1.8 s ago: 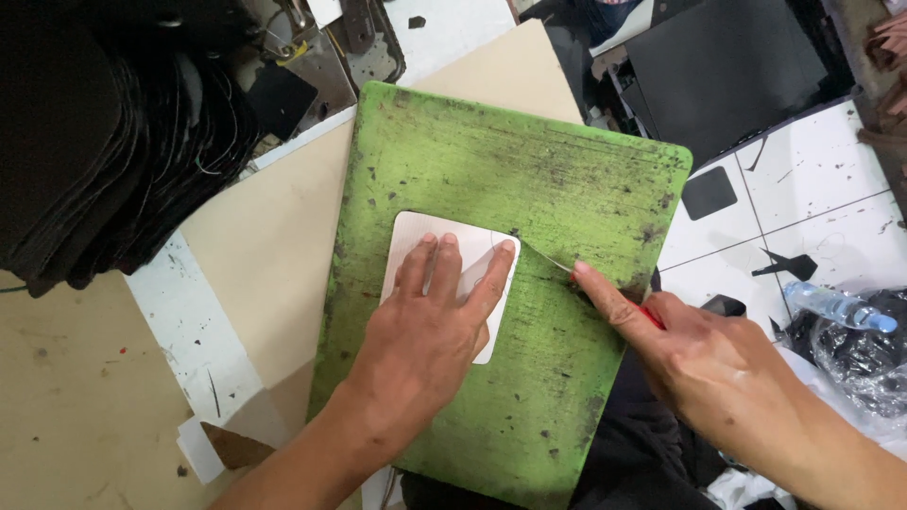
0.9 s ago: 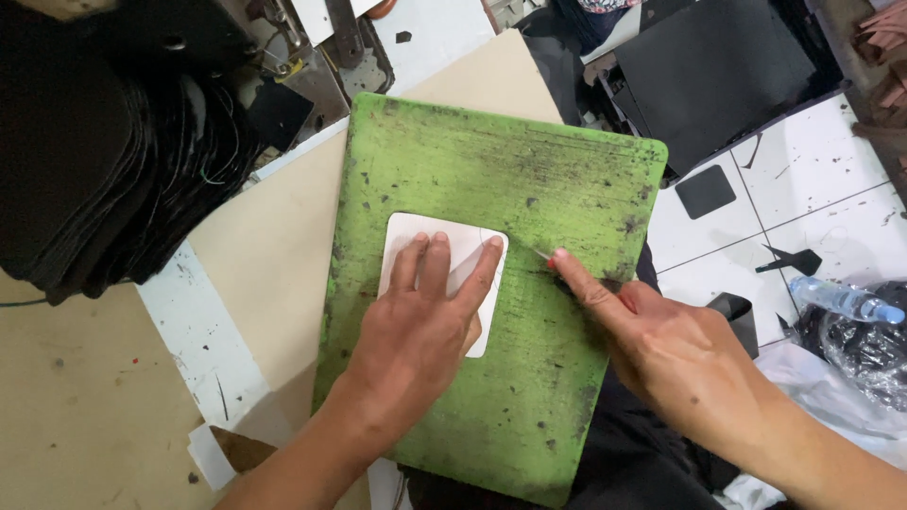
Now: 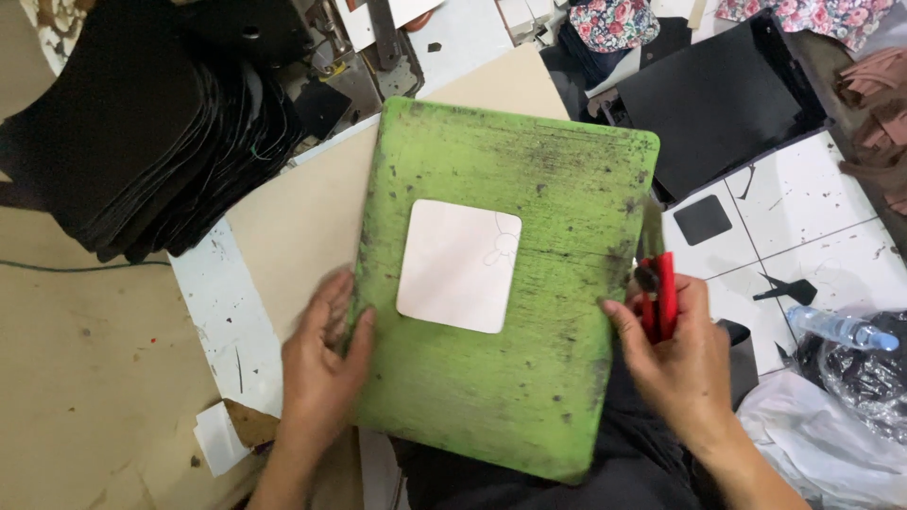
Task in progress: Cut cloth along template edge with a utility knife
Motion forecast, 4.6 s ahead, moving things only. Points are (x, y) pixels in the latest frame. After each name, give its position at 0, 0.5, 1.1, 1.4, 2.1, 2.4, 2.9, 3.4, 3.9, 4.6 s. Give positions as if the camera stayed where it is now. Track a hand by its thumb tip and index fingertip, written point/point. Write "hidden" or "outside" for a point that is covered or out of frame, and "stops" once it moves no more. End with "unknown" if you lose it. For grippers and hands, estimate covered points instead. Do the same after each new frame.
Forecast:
green cutting board: (496, 286) (496, 310) (486, 297) stops
white square template: (459, 265) (459, 265) (457, 302) (462, 298) (463, 303) stops
red utility knife: (663, 286) (697, 245) (561, 278) (557, 284) (586, 281) (553, 292) stops
left hand: (370, 320)/(345, 269) (407, 383)/(374, 344) (423, 326)/(407, 295) (427, 327)/(413, 295) (476, 313)/(494, 268) (503, 323)/(500, 260) stops
right hand: (611, 311)/(655, 289) (628, 269)/(685, 249) (524, 308)/(550, 273) (524, 311)/(555, 279) (566, 313)/(574, 274) (568, 334)/(553, 275) stops

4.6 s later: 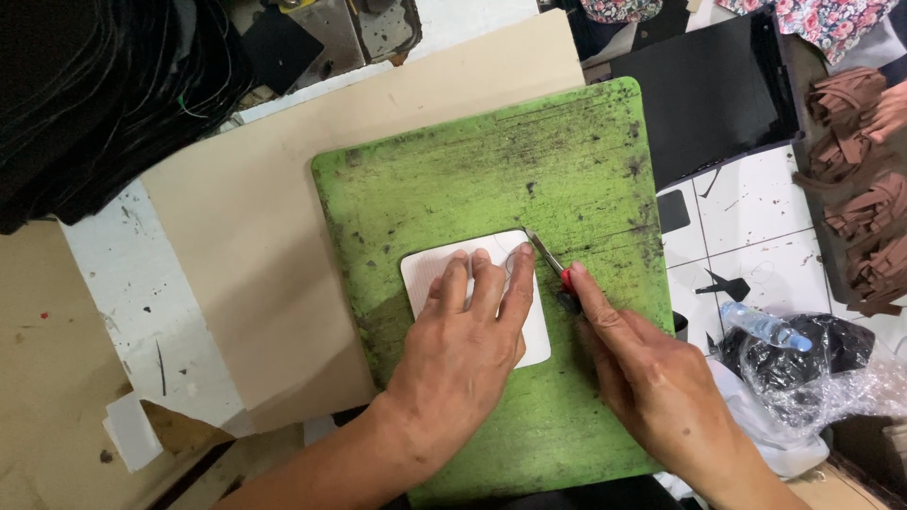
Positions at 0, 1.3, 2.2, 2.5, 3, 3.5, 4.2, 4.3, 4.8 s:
green cutting board: (502, 295) (502, 295) (478, 301) (425, 289) (434, 283) stops
white square template: (475, 305) (479, 304) (441, 281) (388, 267) (389, 277) stops
red utility knife: (574, 290) (580, 290) (649, 322) (549, 353) (539, 301) (537, 287) (538, 268) stops
left hand: (519, 324)/(525, 249) (518, 326)/(529, 251) (478, 297)/(498, 241) (425, 293)/(448, 246) (431, 303)/(451, 261) (437, 305)/(461, 253) stops
right hand: (589, 344)/(576, 271) (606, 351)/(581, 272) (615, 332)/(632, 325) (541, 384)/(554, 347) (557, 349)/(536, 279) (565, 353)/(541, 269) (581, 318)/(526, 248) stops

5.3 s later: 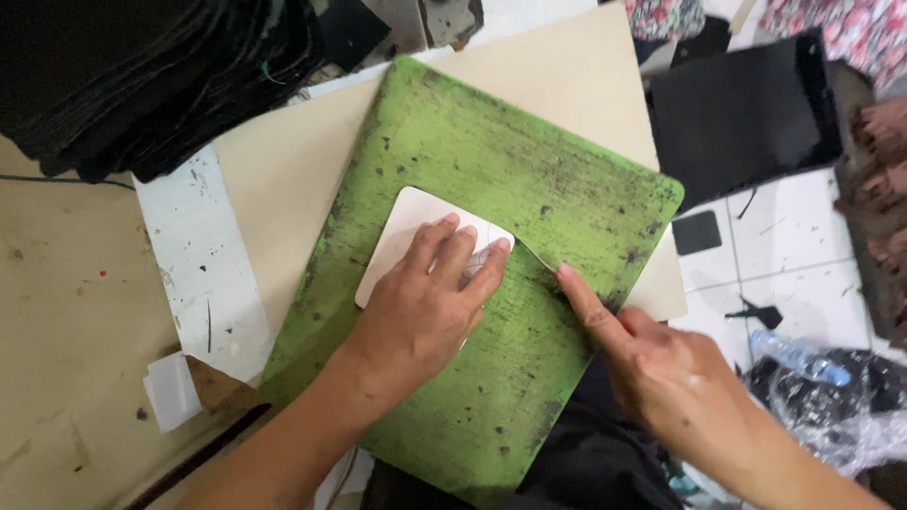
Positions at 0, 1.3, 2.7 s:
white square template: (435, 268) (274, 321) (392, 423)
red utility knife: (574, 289) (547, 215) (582, 238)
black rounded square cloth piece: hidden (404, 308) (425, 301)
left hand: (476, 299)/(504, 244) (261, 304)/(171, 247) (416, 270)/(392, 258)
right hand: (617, 348)/(562, 268) (558, 255)/(564, 197) (532, 325)/(523, 269)

